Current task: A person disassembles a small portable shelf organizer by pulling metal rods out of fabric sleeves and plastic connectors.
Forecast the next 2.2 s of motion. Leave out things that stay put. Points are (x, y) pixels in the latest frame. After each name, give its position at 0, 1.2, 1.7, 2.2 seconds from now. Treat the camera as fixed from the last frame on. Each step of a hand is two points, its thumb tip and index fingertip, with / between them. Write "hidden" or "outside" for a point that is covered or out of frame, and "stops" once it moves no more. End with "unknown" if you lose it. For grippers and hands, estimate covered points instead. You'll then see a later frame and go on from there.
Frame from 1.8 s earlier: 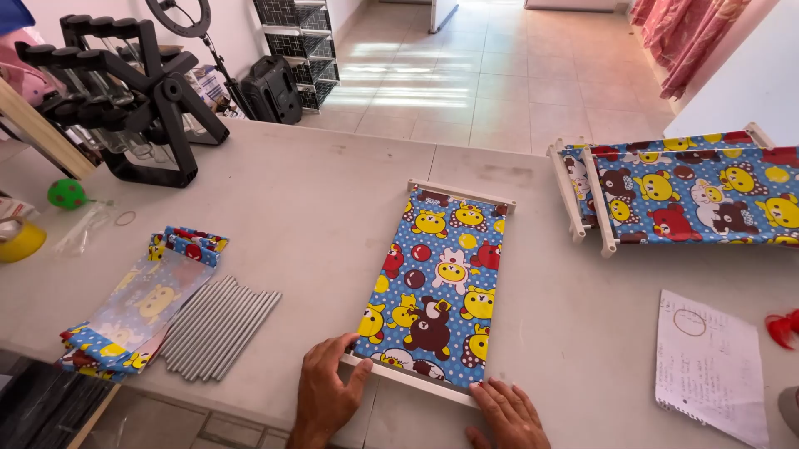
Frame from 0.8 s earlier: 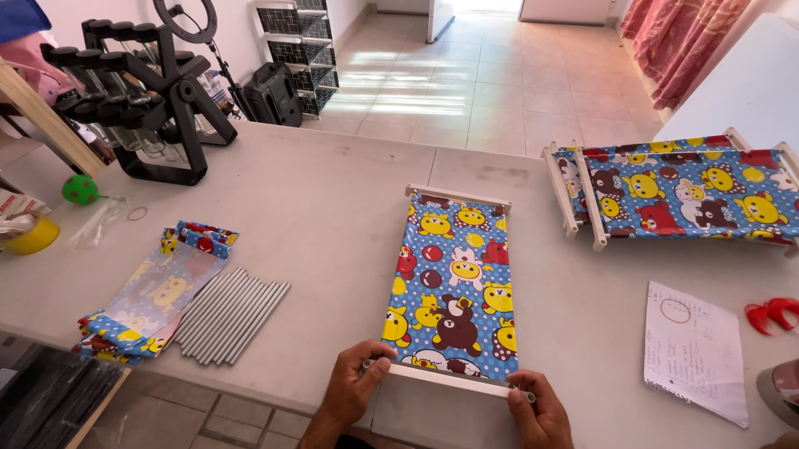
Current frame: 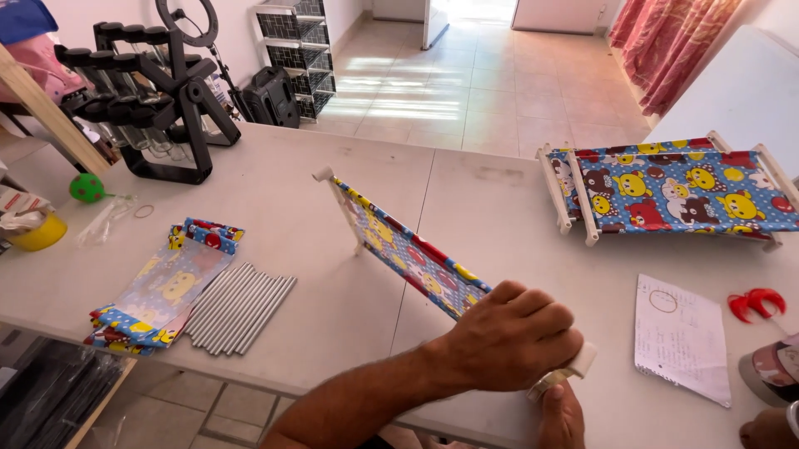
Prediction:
cartoon-print fabric sleeve: (412, 256) (410, 283) stops
white plastic connector bar: (564, 372) hidden hidden (620, 441)
white plastic connector bar: (341, 210) (339, 230) stops
left hand: (566, 334)/(561, 342) (589, 407)/(588, 413) (584, 415)/(586, 419) (590, 411)/(593, 411)

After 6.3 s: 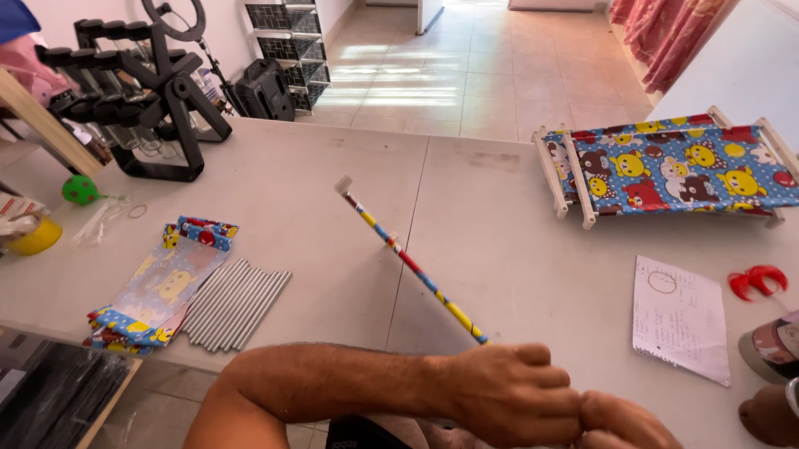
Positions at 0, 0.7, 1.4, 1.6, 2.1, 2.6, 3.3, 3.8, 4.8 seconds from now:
cartoon-print fabric sleeve: (416, 268) (498, 277) (473, 300) (461, 307) (407, 311) (416, 306) (432, 246) (500, 280) (474, 315)
white plastic connector bar: hidden (606, 344) (585, 377) (582, 381) (558, 410) (558, 405) (578, 374) (596, 348) (618, 395)
white plastic connector bar: (365, 210) (405, 203) (378, 232) (365, 234) (317, 239) (336, 227) (370, 194) (409, 218) (381, 239)
left hand: (574, 419)/(555, 418) (534, 420)/(531, 405) (538, 409)/(528, 411) (540, 427)/(531, 421) (546, 421)/(523, 425) (531, 436)/(518, 429) (567, 343)/(570, 329) (543, 392)/(531, 390) (529, 445)/(520, 431)
right hand: (590, 433)/outside (563, 384)/(552, 383) (545, 426)/(574, 411) (549, 438)/(554, 422) (561, 430)/(552, 428) (556, 425)/outside (553, 396)/(561, 384) (555, 377)/(573, 352) (542, 421)/(561, 446)

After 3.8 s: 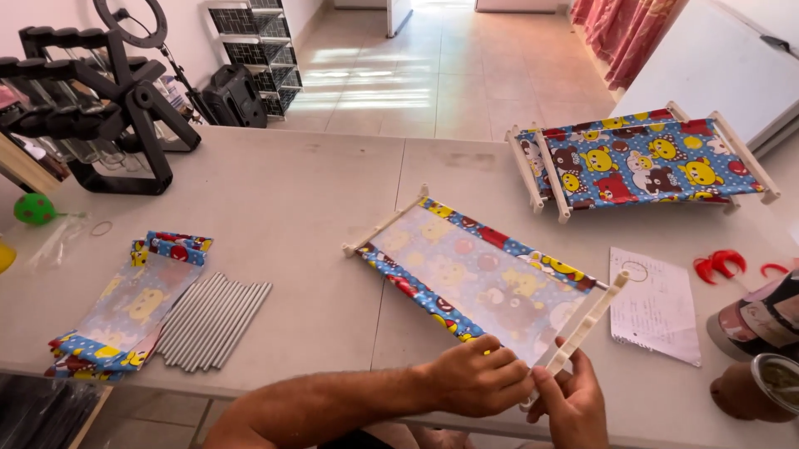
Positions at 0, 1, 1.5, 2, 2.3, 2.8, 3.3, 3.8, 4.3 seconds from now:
cartoon-print fabric sleeve: (481, 277) (455, 312) (442, 313) (449, 316) (435, 313) (464, 289) (456, 288) (448, 282) (511, 287)
white plastic connector bar: (577, 337) (600, 381) (605, 385) (620, 389) (610, 396) (628, 381) (630, 365) (582, 327) (582, 327)
white plastic connector bar: (387, 221) (360, 244) (366, 243) (366, 244) (366, 237) (391, 229) (391, 223) (379, 234) (316, 281)
left hand: (529, 384)/(517, 383) (519, 438)/(509, 425) (503, 439)/(507, 425) (498, 440)/(503, 430) (488, 434)/(488, 426) (482, 397)/(476, 395) (472, 388)/(471, 387) (477, 388)/(483, 377) (320, 304)/(320, 293)
right hand: (540, 369)/(555, 342) (529, 413)/(549, 436) (526, 417)/(553, 440) (494, 436)/(545, 444) (501, 415)/(519, 433) (610, 310)/(624, 275) (589, 305)/(595, 264) (520, 343)/(495, 326) (645, 274)/(643, 287)

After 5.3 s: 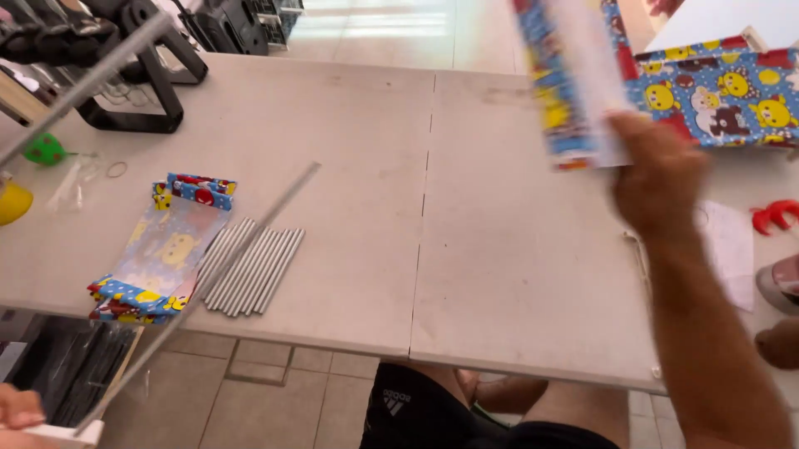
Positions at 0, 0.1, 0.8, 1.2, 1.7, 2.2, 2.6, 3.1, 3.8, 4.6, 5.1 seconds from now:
cartoon-print fabric sleeve: (577, 69) (541, 69) (461, 152) stops
white plastic connector bar: (50, 438) (56, 421) (243, 283) (442, 313) (528, 341) (369, 310) (223, 257) (215, 287) (299, 233) (336, 305) (380, 253)
long metal rod: (75, 97) (104, 122) (407, 213) (605, 323) (639, 364) (649, 231) (602, 211) (597, 282) (599, 269) stops
long metal rod: (206, 289) (242, 295) (415, 348) (556, 418) (568, 389) (530, 428) (411, 283) (422, 286) (506, 284) (540, 343) (538, 268)
left hand: (23, 419)/(34, 415) (101, 420)/(25, 402) (244, 294)/(264, 305) (456, 313)/(457, 304) (533, 349)/(522, 312) (409, 160)/(413, 195) (179, 138)/(183, 139) (91, 151)/(133, 167) (279, 97)/(248, 62) outside/(378, 389) (401, 252)/(393, 230)
right hand: (613, 132)/(615, 117) (542, 153)/(530, 138) (632, 155)/(618, 162) (558, 322)/(594, 336) (545, 338)/(591, 365) (474, 212)/(510, 212) (516, 200)/(511, 203) (583, 220)/(589, 238) (514, 286)/(532, 279) (544, 341)/(570, 348) (541, 277)/(564, 281)

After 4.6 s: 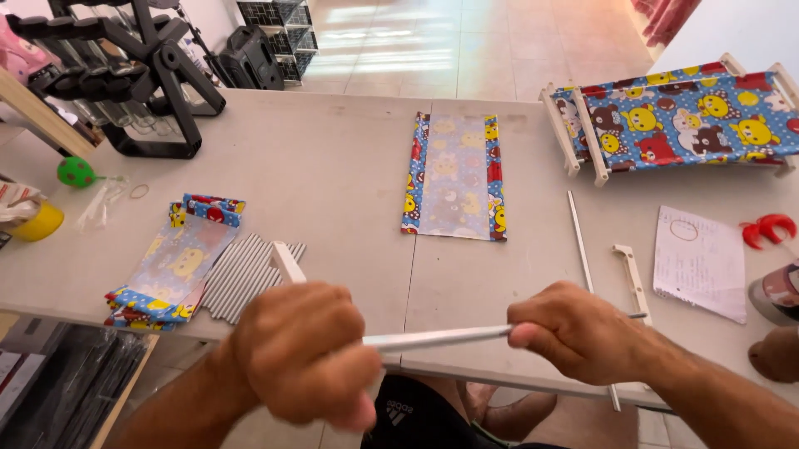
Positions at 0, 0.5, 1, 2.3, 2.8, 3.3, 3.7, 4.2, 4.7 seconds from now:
white plastic connector bar: (295, 272) (346, 243) (336, 252) (345, 153) (333, 125) (320, 132) stops
long metal rod: (499, 332) (507, 271) (545, 286) (581, 328) (516, 299) (441, 265) (335, 284) (336, 256) (498, 287)
left hand: (363, 429)/(346, 365) (370, 247)/(368, 231) (348, 250)/(348, 229) (359, 209)/(363, 215) (329, 165)/(338, 161) (406, 254)/(425, 242) (338, 310)/(331, 322) (326, 287)/(321, 284) (486, 317)/(484, 297)
right hand: (513, 336)/(543, 347) (513, 279)/(539, 285) (526, 291)/(562, 295) (593, 389)/(579, 396) unknown

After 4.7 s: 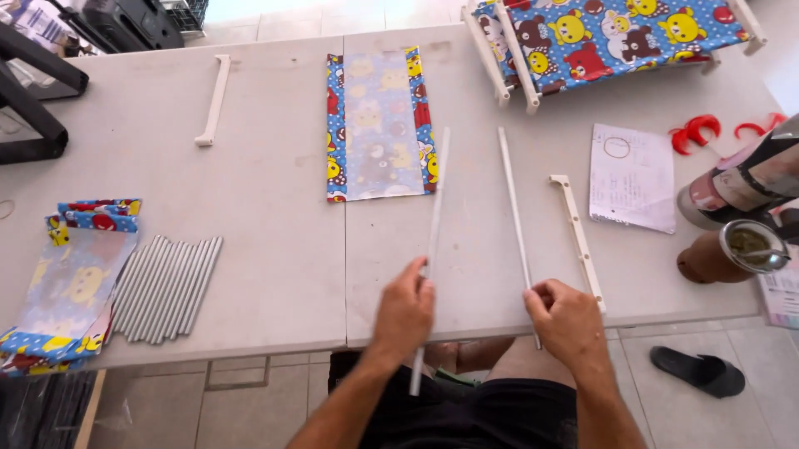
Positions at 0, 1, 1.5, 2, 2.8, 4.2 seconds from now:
long metal rod: (519, 237) (263, 117) (257, 93) (264, 91) (263, 106) (263, 106)
long metal rod: (431, 256) (255, 121) (250, 94) (251, 91) (253, 115) (253, 115)
assembled cartoon-print shelf: (624, 31) (624, 31) (624, 31) (624, 31) (639, 30) (404, 270)
left hand: (431, 280)/(429, 257) (263, 152)/(262, 168) (255, 126)/(250, 129) (257, 124)/(250, 126) (535, 69)/(531, 71) (236, 223)/(259, 233)
right hand: (525, 292)/(528, 297) (469, 301)/(475, 292) unknown

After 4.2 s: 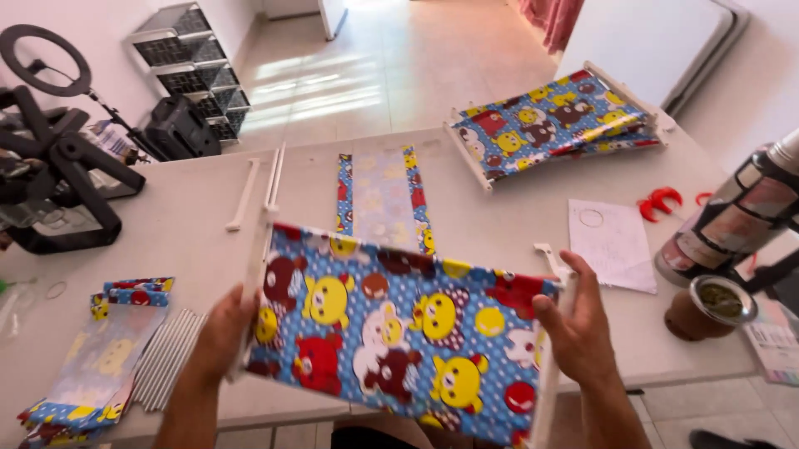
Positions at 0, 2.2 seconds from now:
assembled cartoon-print shelf: (399, 331) outside
left hand: (253, 291)/(272, 300) outside
right hand: (547, 292)/(564, 257) outside/(433, 438)

